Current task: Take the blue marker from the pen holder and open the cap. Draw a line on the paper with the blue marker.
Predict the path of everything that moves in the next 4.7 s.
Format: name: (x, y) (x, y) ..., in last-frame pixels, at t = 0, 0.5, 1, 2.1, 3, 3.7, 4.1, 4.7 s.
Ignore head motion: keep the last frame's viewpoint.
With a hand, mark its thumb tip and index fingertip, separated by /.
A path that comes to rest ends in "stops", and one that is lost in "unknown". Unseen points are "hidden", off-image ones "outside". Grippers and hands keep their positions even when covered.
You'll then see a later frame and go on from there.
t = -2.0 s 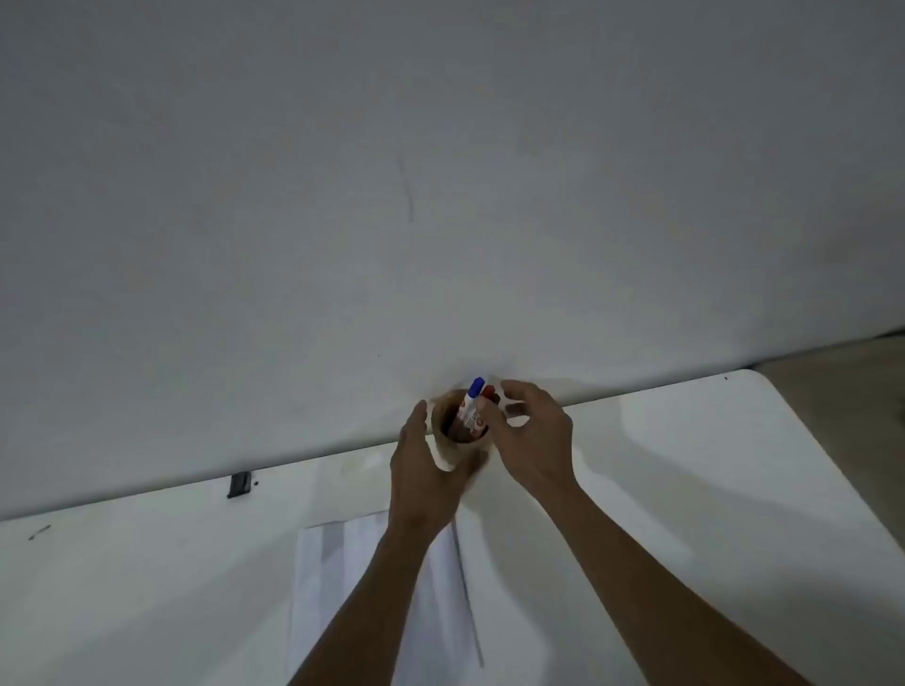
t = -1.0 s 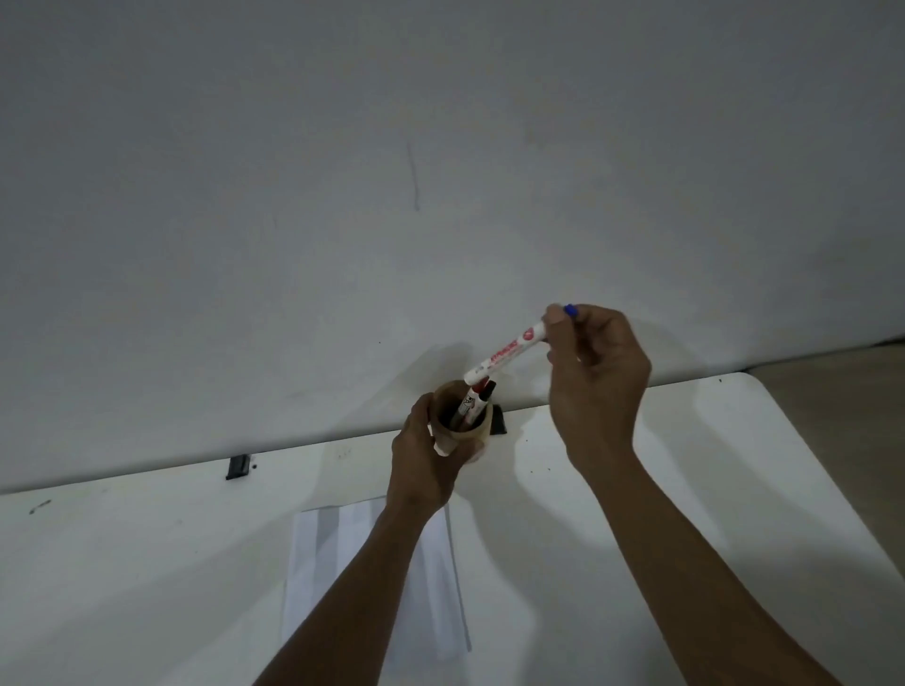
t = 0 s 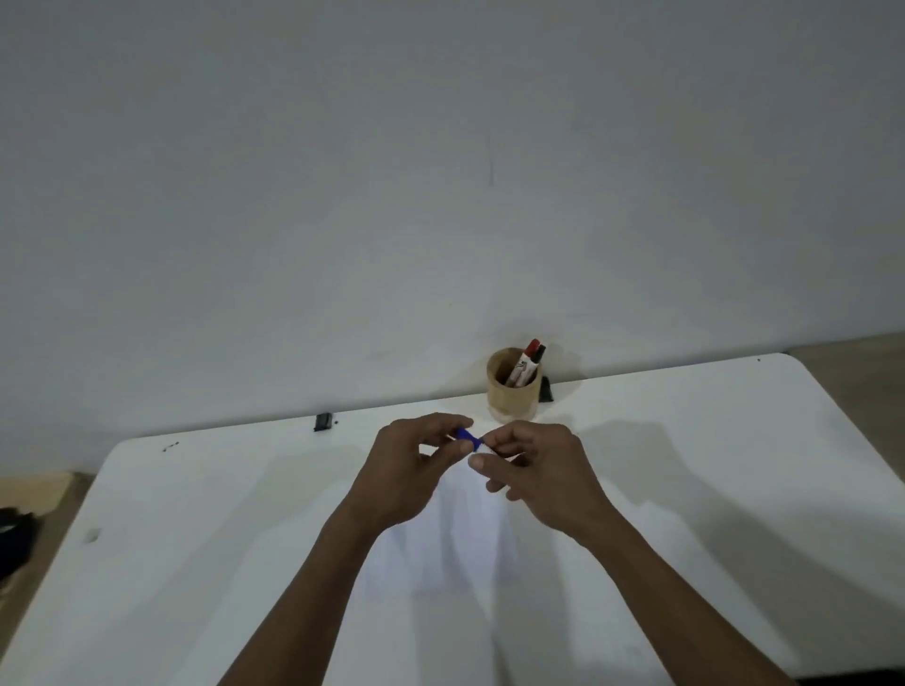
blue marker: (498, 454) (379, 509) (410, 467) (431, 446) (411, 461) (411, 461) (416, 446) (409, 435)
blue marker cap: (467, 437) (331, 514) (293, 518) (329, 440) stops
left hand: (464, 443)/(471, 427) (339, 522)/(342, 511) (293, 521)/(291, 534) (347, 478)/(337, 462) (377, 522)/(368, 486) (377, 521)/(368, 485) (378, 521)/(368, 485) (335, 438)/(323, 425)
right hand: (473, 459)/(482, 452) (390, 502)/(409, 487) (410, 451)/(400, 458) (404, 456)/(413, 449) (384, 461)/(397, 465) (383, 465)/(398, 467) (390, 450)/(400, 451) (381, 443)/(390, 436)

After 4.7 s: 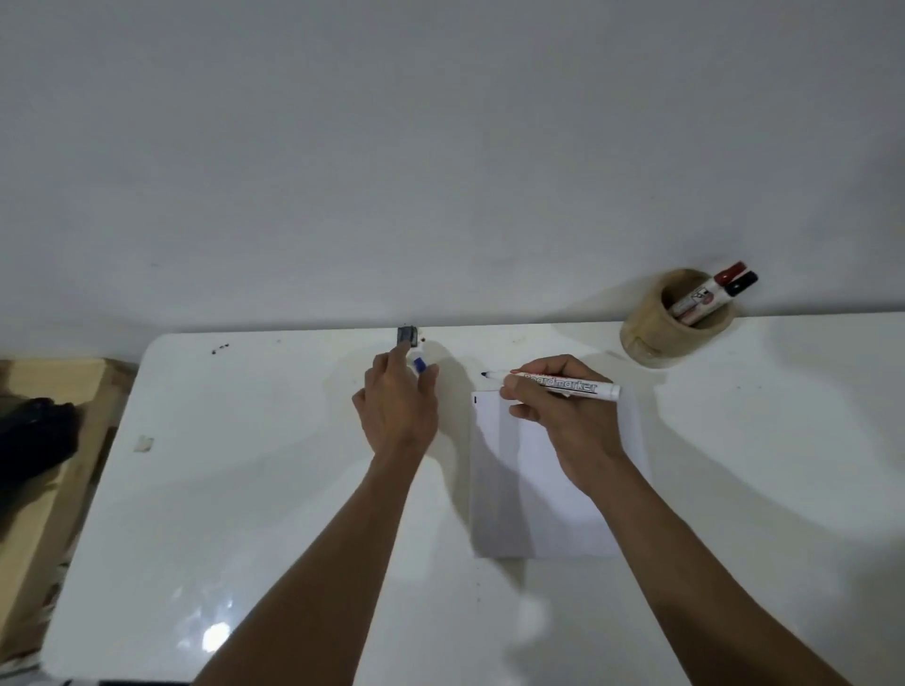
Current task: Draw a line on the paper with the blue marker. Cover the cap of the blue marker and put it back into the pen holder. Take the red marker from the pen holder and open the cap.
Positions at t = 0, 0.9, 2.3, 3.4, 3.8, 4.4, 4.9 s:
blue marker: (556, 383) (527, 443) (724, 359) (713, 308) stops
blue marker cap: (420, 365) (411, 413) (739, 313) (738, 291) stops
red marker: (700, 294) (700, 294) (700, 294) (700, 294) (694, 288) (897, 242) (734, 383)
red marker cap: (730, 273) (730, 273) (730, 273) (730, 273) (724, 263) outside (725, 353)
left hand: (427, 364)/(408, 344) (400, 402)/(427, 415) (700, 331)/(692, 314) (714, 343)/(688, 284) (706, 347)/(683, 287) (712, 350)/(684, 287) (651, 340)/(643, 319)
right hand: (509, 386)/(526, 380) (451, 429)/(475, 435) (715, 358)/(746, 294) (708, 302)/(755, 276) (710, 261)/(727, 265) outside (718, 380)/(724, 351)

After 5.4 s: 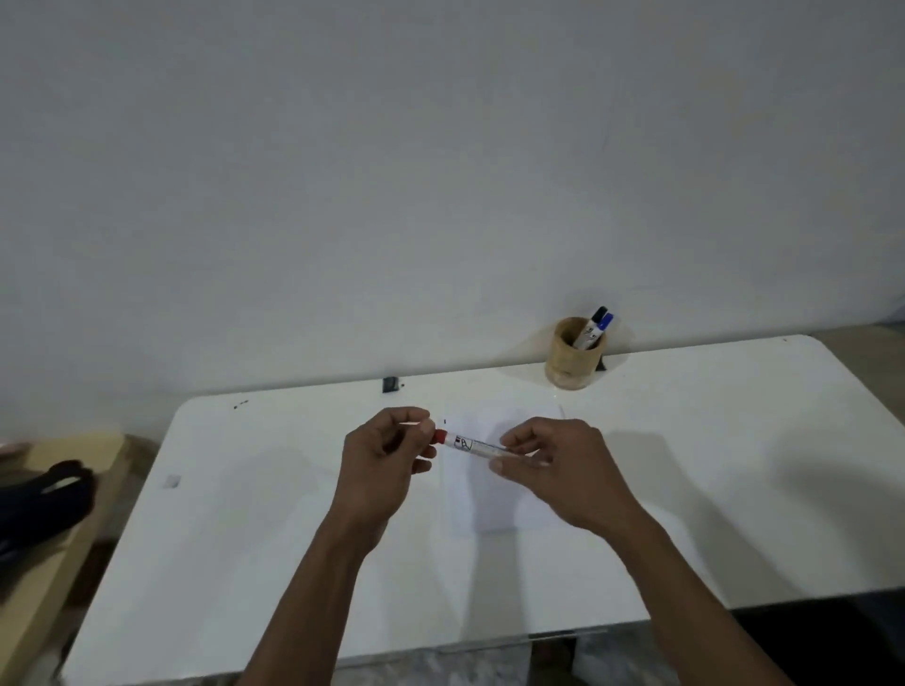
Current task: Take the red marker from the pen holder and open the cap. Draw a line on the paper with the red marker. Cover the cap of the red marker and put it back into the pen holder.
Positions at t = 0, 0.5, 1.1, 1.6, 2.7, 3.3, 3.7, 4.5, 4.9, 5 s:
red marker: (484, 448) (471, 458) (542, 401) (513, 396) (486, 408) (482, 407) (484, 410) (499, 379) (507, 386) (510, 383)
red marker cap: (438, 436) hidden hidden hidden (401, 408) (401, 408) (401, 408) (401, 408) (421, 402) (427, 401)
left hand: (426, 427)/(434, 424) (409, 472)/(419, 472) (411, 444)/(410, 453) (403, 414)/(398, 417) (447, 470)/(441, 437) (449, 468)/(442, 436) (450, 469)/(443, 437) (423, 433)/(413, 413) (403, 405)/(405, 406) (420, 394)/(427, 397)
right hand: (490, 464)/(502, 450) (438, 452)/(433, 456) (517, 405)/(511, 408) (489, 407)/(491, 408) (458, 419)/(469, 420) (455, 419)/(466, 417) (457, 423)/(469, 421) (470, 394)/(478, 386) (478, 395)/(486, 395) (482, 388)/(490, 390)

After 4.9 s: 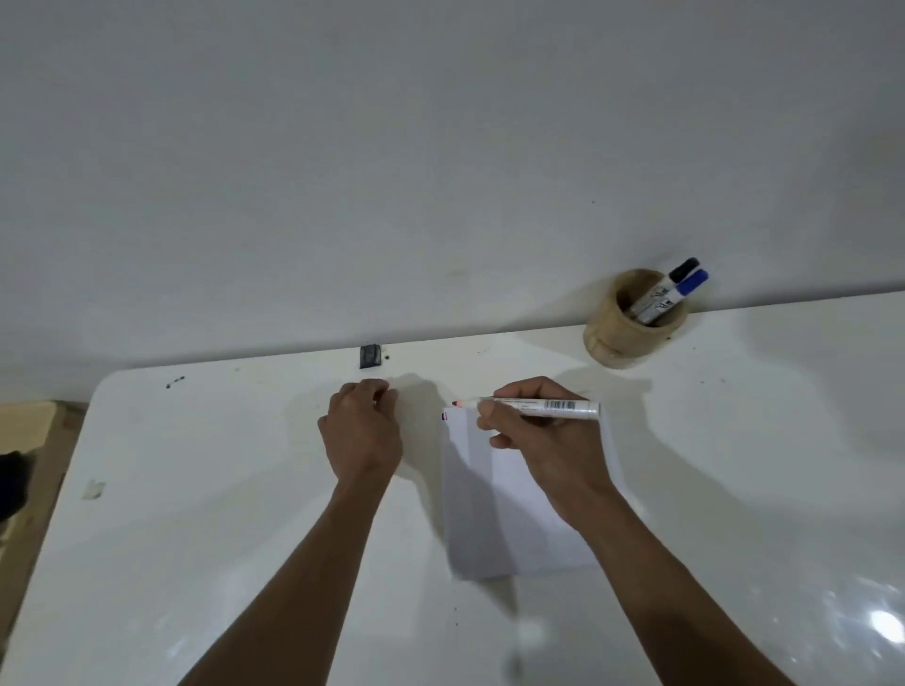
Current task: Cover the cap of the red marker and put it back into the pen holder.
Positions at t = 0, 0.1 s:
left hand: (383, 393)/(387, 390) (405, 385)/(415, 389)

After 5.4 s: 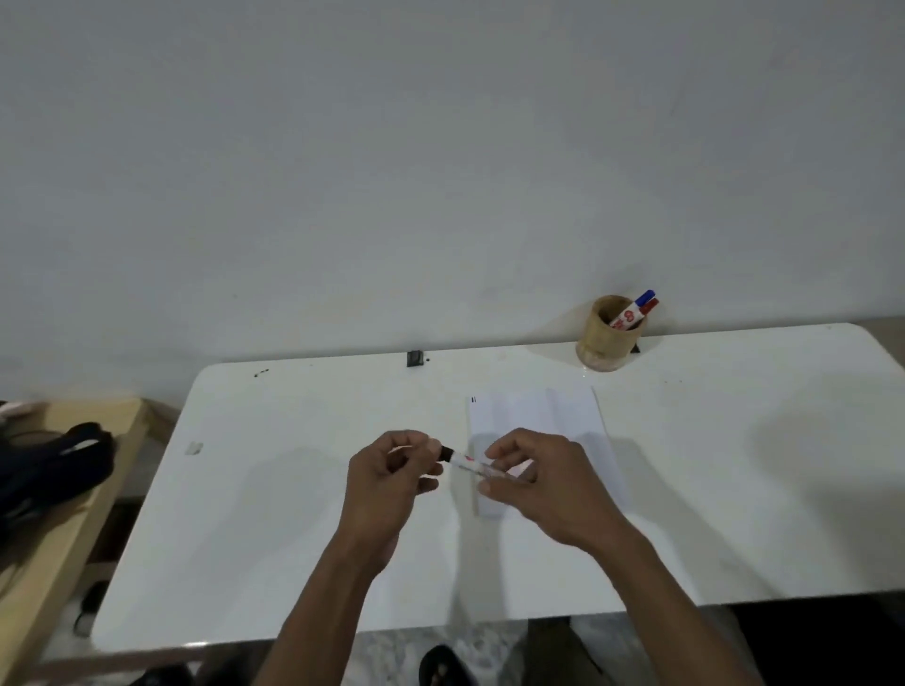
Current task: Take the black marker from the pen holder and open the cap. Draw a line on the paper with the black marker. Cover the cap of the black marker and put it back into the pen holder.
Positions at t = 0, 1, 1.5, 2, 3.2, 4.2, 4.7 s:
black marker: (484, 468) (551, 361) (539, 387) (528, 380) (520, 393) (538, 372) (521, 366)
black marker cap: (444, 454) (433, 404) (429, 389) (432, 387) (432, 387) (431, 387) (439, 378)
left hand: (434, 447)/(436, 450) (429, 412)/(426, 418) (436, 396)/(432, 393) (487, 432)/(476, 412) (485, 438)/(470, 416) (439, 385)/(428, 377) (428, 373)/(438, 374)
right hand: (478, 486)/(489, 464) (529, 361)/(530, 362) (507, 385)/(515, 383) (495, 391)/(501, 383) (485, 399)/(499, 399) (501, 377)/(509, 367) (480, 363)/(491, 364)

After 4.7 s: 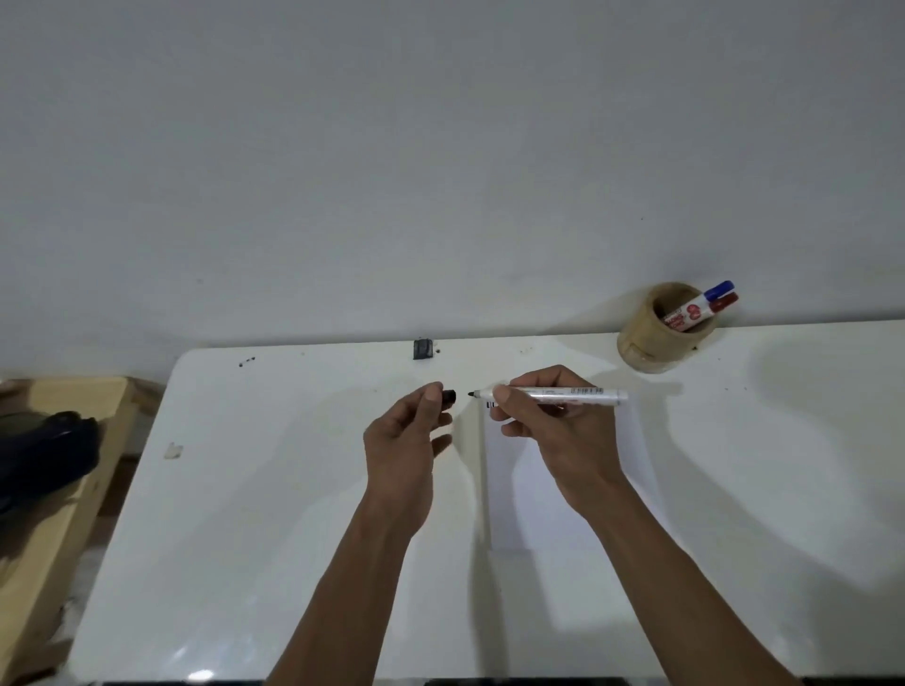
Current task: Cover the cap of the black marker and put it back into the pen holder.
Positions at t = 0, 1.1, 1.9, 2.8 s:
black marker: (553, 395) (564, 481) (818, 293) (701, 314)
black marker cap: (447, 397) (478, 456) (883, 267) (724, 301)
left hand: (434, 391)/(446, 391) (477, 448)/(480, 432) (684, 340)/(637, 299) (698, 344)/(669, 298)
right hand: (499, 390)/(513, 390) (583, 475)/(581, 472) (802, 292)/(903, 246) (706, 313)/(739, 290)

